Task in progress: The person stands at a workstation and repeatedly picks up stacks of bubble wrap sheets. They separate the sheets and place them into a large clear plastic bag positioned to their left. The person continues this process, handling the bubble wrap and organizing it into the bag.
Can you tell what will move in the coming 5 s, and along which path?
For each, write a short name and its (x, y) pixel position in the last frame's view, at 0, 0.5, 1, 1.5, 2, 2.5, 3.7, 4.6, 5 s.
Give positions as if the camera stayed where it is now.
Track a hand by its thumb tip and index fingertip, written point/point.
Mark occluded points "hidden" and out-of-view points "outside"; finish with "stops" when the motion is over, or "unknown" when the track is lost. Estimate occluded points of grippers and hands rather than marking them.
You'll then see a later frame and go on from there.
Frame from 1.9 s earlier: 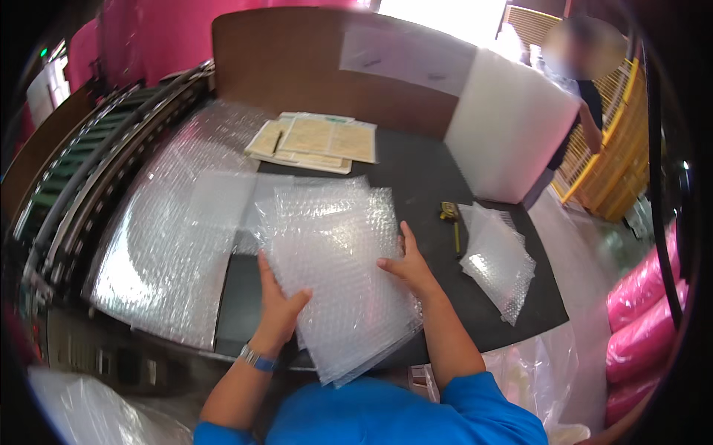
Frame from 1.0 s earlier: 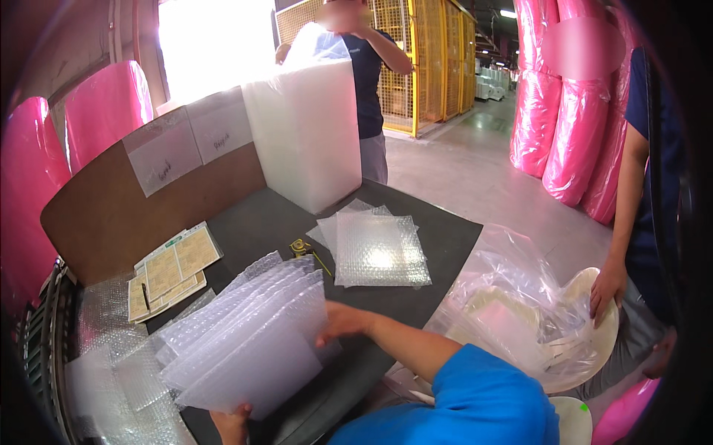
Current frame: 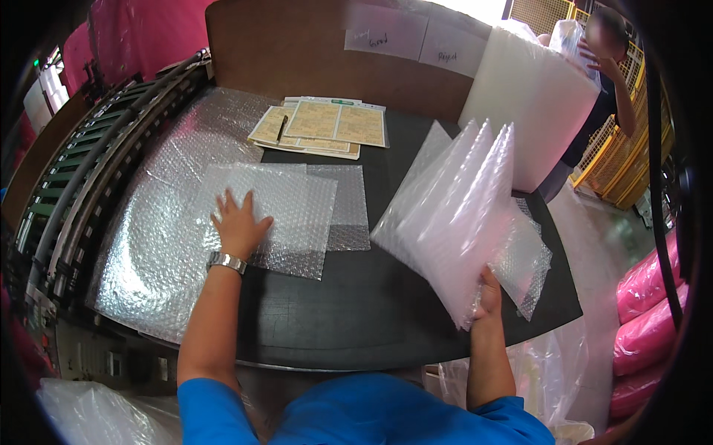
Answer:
stack of bubble wrap sheets: (457, 217) (387, 233) (375, 234) (368, 259) (370, 207) (366, 236) (363, 249) (336, 226) (213, 202)
bubble wrap sheet: (273, 222) (307, 220) (318, 283) hidden hidden hidden hidden hidden hidden
left hand: (267, 216)/(248, 189) (284, 181)/(276, 163) (322, 196)/(298, 194) (323, 253)/(314, 223) (277, 311)/(282, 274) (311, 312)/(303, 261) (312, 327)/(301, 278) (301, 297)/(282, 274) (218, 285)/(176, 274)
right hand: (485, 265)/(465, 251) (416, 266)/(420, 249) (413, 264)/(415, 248) (412, 273)/(423, 250) (463, 278)/(445, 225) (452, 255)/(425, 215) (421, 297)/(419, 244) (400, 276)/(408, 227) (374, 284)/(373, 257)

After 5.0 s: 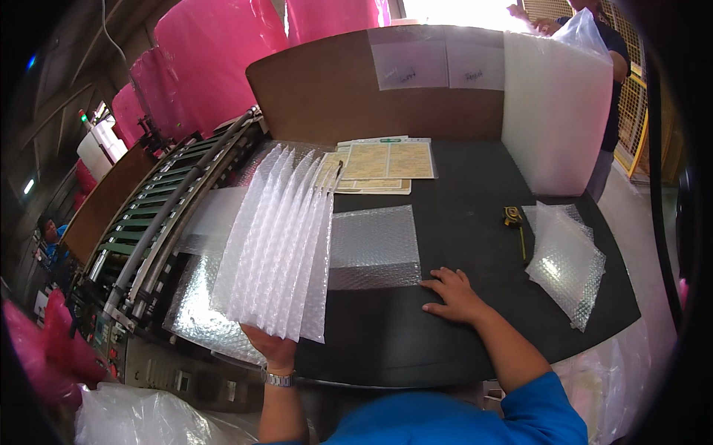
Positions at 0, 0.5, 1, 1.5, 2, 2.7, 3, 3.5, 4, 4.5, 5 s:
stack of bubble wrap sheets: (278, 245) (278, 250) (283, 252) (306, 268) (308, 280) (320, 261) (314, 266) (308, 269) (387, 259) (395, 276) (382, 284)
few bubble wrap sheets: hidden hidden hidden hidden (305, 197) (364, 125) (350, 184) (328, 170) (320, 96) (429, 196) (450, 190)
left hand: (286, 314)/(248, 305) (280, 319)/(247, 310) (293, 319)/(253, 308) (313, 329)/(272, 313) (314, 325)/(275, 310) (315, 324)/(277, 308) (309, 327)/(278, 310) (317, 326)/(290, 306) (360, 302)/(342, 278) (352, 288)/(353, 285) (344, 310)/(336, 292)

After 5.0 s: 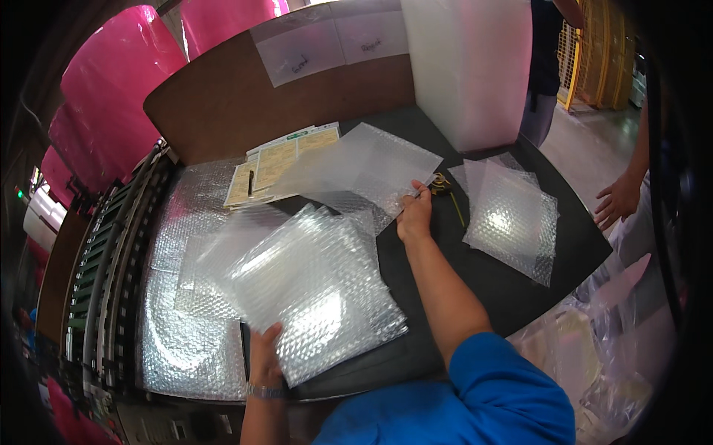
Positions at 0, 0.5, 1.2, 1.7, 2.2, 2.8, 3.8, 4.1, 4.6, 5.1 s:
stack of bubble wrap sheets: (312, 291) (238, 325) (400, 267) (558, 301) (586, 354) hidden hidden hidden hidden hidden
few bubble wrap sheets: (362, 172) (363, 168) hidden hidden (369, 270) (309, 306) (222, 341) (181, 438) outside outside
left hand: (281, 328)/(271, 310) (213, 373)/(219, 354) (324, 286)/(336, 278) (504, 297)/(494, 266) (553, 340)/(543, 305) (268, 374)/(226, 281) (119, 408)/(139, 346) unknown
right hand: (401, 198)/(410, 181) (430, 181)/(421, 156) (426, 286)/(420, 259) (419, 290)/(411, 265) (421, 300)/(414, 271) (448, 207)/(426, 137) (238, 248)/(216, 216) (111, 383)/(101, 357) outside outside/(84, 433)

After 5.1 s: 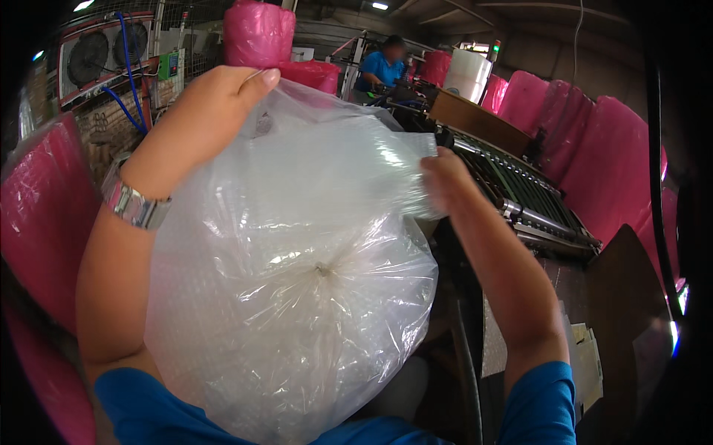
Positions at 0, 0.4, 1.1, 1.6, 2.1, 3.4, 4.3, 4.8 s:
few bubble wrap sheets: (340, 178) (317, 175) hidden hidden hidden hidden hidden hidden
large clear plastic bag: (295, 273) (305, 269) (282, 272) (296, 288) (526, 318) stops
stack of bubble wrap sheets: hidden hidden hidden (532, 433) (532, 433) outside (535, 418) (538, 413)
left hand: (277, 71)/(272, 83) (316, 11)/(324, 4) (279, 215)/(284, 189) (280, 226)/(286, 203) (520, 115)/(534, 100) (526, 344)/(533, 324) (530, 358)/(540, 344) (579, 365)/(582, 362)
right hand: (419, 164)/(428, 149) (355, 157)/(376, 138) (425, 249)/(420, 232) (401, 208)/(397, 196) (536, 395)/(550, 378) outside outside outside/(512, 443)

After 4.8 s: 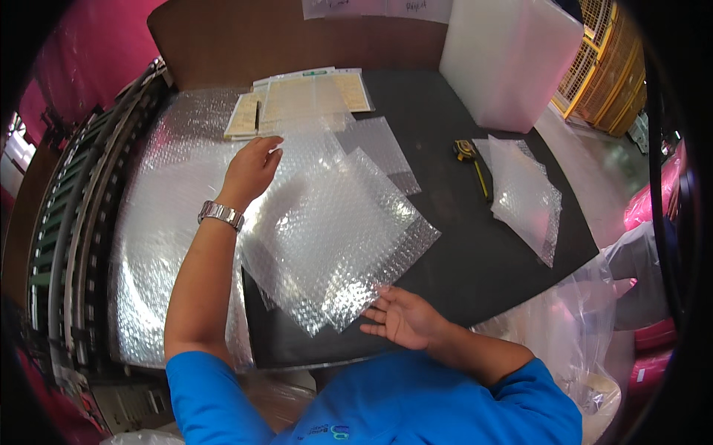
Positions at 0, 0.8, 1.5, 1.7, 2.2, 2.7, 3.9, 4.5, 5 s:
stack of bubble wrap sheets: (334, 239) (368, 226) (370, 132) (379, 130) (488, 139) (373, 226) (343, 237) (333, 228) (340, 248)
bubble wrap sheet: hidden hidden (277, 263) (277, 263) (282, 302) hidden hidden hidden hidden
left hand: (277, 152)/(276, 141) (321, 152)/(313, 171) (304, 170)/(298, 124) (315, 170)/(314, 133) (267, 268)/(261, 228) (289, 209)/(311, 221) (269, 278)/(251, 251) (281, 285)/(262, 264) (310, 319)/(290, 285)
right hand: (381, 293)/(372, 289) (422, 263)/(424, 252) (444, 196)/(427, 175) (464, 182)/(445, 152) (531, 188)/(514, 174) (425, 229)/(422, 210) (438, 277)/(418, 217) (434, 274)/(415, 223) (414, 280)/(407, 228)

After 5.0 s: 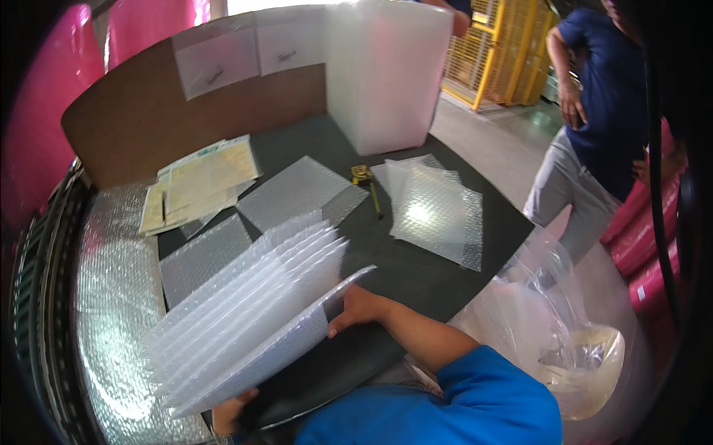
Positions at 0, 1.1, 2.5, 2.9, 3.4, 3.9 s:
stack of bubble wrap sheets: (256, 317) (159, 301) (200, 305) (187, 318) (192, 329) (192, 304)
few bubble wrap sheets: hidden hidden hidden hidden (62, 227) (260, 117)
left hand: (250, 387)/(227, 360) (192, 369)/(165, 363) (198, 372)/(180, 366) (197, 371)/(175, 367) stops
right hand: (326, 331)/(308, 283) (292, 307)/(277, 279) (289, 255)/(277, 243) (205, 258)/(189, 249) (171, 102)/(148, 80) (311, 121)/(298, 109)

